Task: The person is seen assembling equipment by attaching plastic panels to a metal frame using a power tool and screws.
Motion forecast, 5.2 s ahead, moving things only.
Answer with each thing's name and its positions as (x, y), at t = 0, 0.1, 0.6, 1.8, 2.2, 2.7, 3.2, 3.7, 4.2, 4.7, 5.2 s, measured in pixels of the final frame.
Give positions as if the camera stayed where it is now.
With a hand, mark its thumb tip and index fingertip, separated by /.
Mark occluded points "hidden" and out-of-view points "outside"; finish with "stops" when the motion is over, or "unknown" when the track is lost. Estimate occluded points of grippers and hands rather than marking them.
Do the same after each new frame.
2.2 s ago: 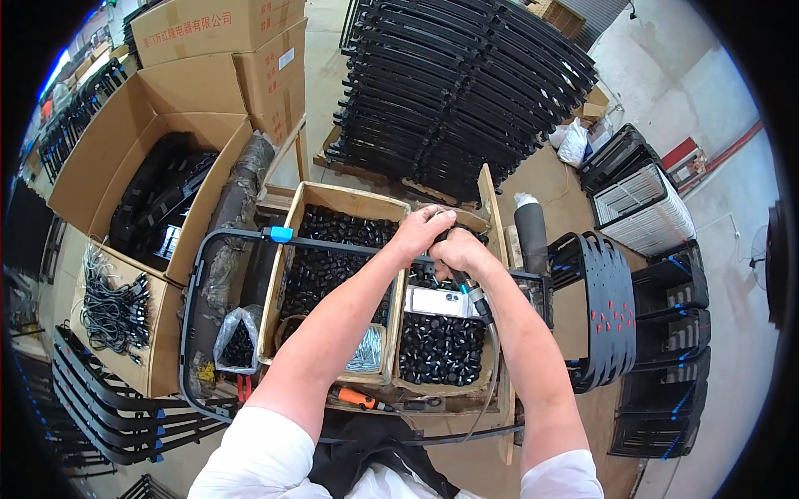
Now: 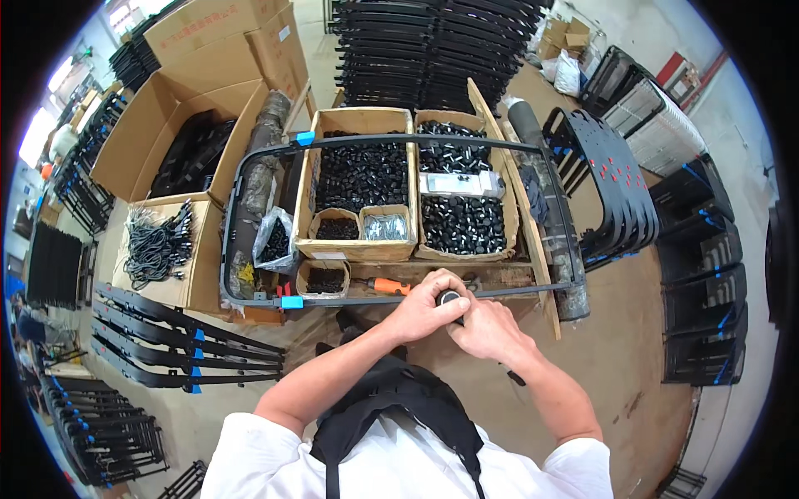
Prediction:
black pneumatic drill with air hose: (452, 304) (454, 304) (465, 304) (306, 208) (309, 208) (312, 203) (306, 197) (307, 199) (309, 209) (320, 202) (319, 201)
left hand: (464, 305)/(462, 301) (466, 306)/(464, 302) (476, 308)/(471, 298) (304, 188)/(306, 204) (307, 188)/(307, 202) (309, 184)/(302, 198) (309, 180)/(300, 194) (310, 186)/(298, 200) (314, 193)/(300, 202) (321, 187)/(307, 197) (323, 186)/(308, 196)
right hand: (456, 323)/(466, 302) (456, 326)/(464, 306) (462, 330)/(466, 320) (310, 222)/(309, 190) (312, 221)/(314, 189) (310, 219)/(316, 182) (310, 214)/(311, 193) (309, 218)/(310, 197) (315, 226)/(316, 200) (326, 219)/(329, 189) (327, 214)/(328, 184)

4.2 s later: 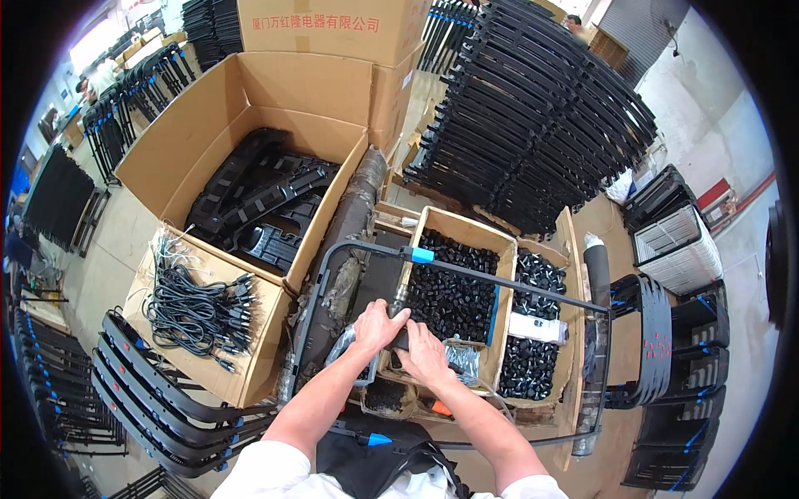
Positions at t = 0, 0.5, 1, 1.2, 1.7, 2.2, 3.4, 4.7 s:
black pneumatic drill with air hose: (398, 328) (412, 324) (411, 323) (411, 322) (413, 319) (414, 317) (414, 323) (361, 476)
left hand: (408, 313)/(385, 310) (417, 309)/(394, 309) (419, 307)/(395, 307) (418, 306)/(395, 305) (421, 304)/(396, 300) (422, 301)/(397, 297) (424, 307)/(398, 301) (367, 466)/(357, 464)
right hand: (401, 351)/(410, 323) (415, 347)/(425, 315) (418, 344)/(427, 310) (417, 344)/(427, 308) (418, 340)/(429, 304) (416, 338)/(431, 300) (418, 344)/(422, 319) (367, 494)/(373, 469)

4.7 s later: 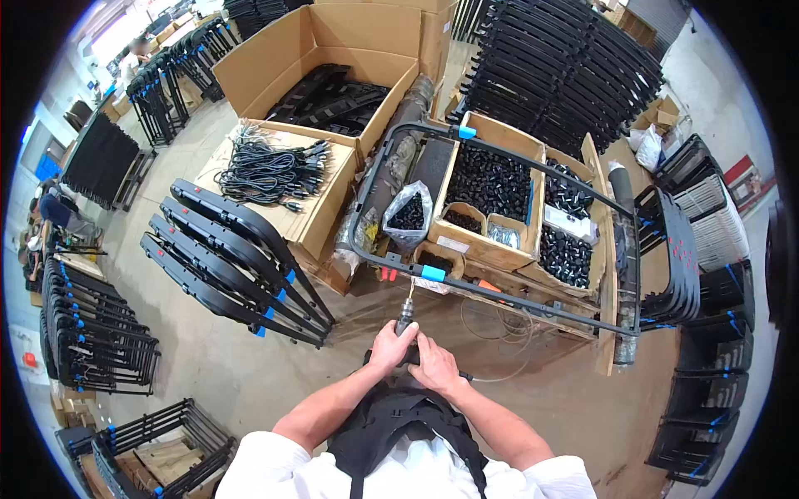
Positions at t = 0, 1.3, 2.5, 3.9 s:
black pneumatic drill with air hose: (407, 343) (405, 329) (402, 340) (425, 333)
left hand: (415, 326)/(403, 333) (414, 311)/(401, 311) (413, 321)/(400, 324) (432, 315)/(411, 311)
right hand: (411, 367)/(420, 334) (409, 352)/(424, 315) (409, 362)/(413, 339) (425, 356)/(444, 316)

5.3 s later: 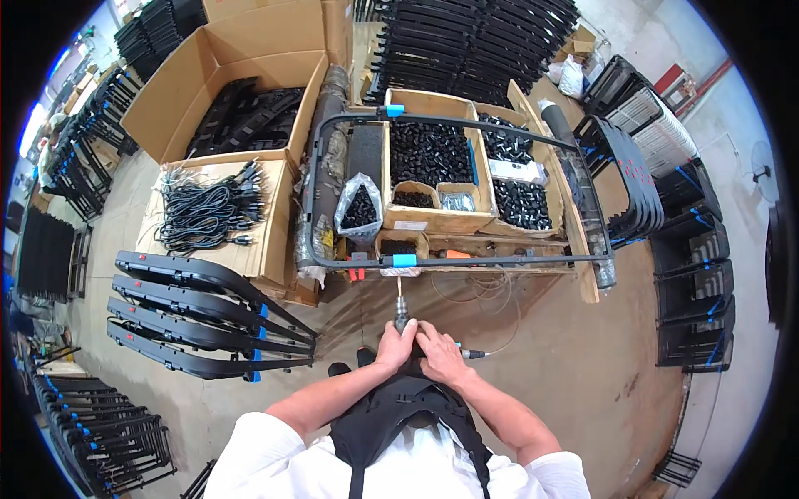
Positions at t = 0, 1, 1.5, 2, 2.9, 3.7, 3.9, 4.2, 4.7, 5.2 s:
black pneumatic drill with air hose: (407, 339) (541, 253) (552, 254) stops
black round threaded foot knob: hidden hidden hidden hidden (593, 250) (604, 271) (604, 270) (608, 271) (605, 269) (602, 277)
left hand: (413, 321)/(396, 324) (503, 226)/(496, 221) (506, 221)/(503, 217) (558, 146)/(556, 144) (568, 145)/(572, 145) stops
right hand: (427, 357)/(419, 334) (534, 276)/(544, 261) (557, 290)/(555, 292) (529, 218)/(529, 218) (598, 248)/(598, 241) (605, 269)/(608, 262) (605, 265)/(609, 263) (606, 264)/(609, 268) (604, 264)/(612, 270) (609, 290)/(611, 287)

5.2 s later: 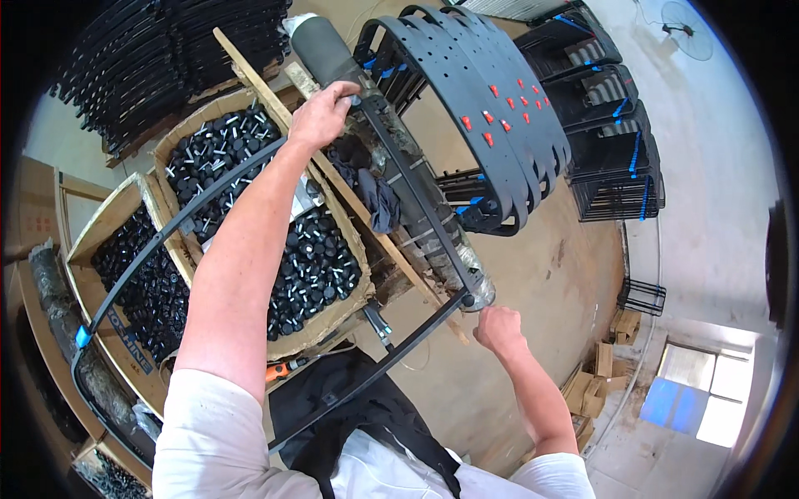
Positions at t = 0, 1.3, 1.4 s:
left hand: (354, 102)/(361, 92) (345, 101)/(326, 63) (321, 90)/(298, 59)
right hand: (482, 325)/(486, 313) (461, 297)/(474, 308) (460, 297)/(473, 307)

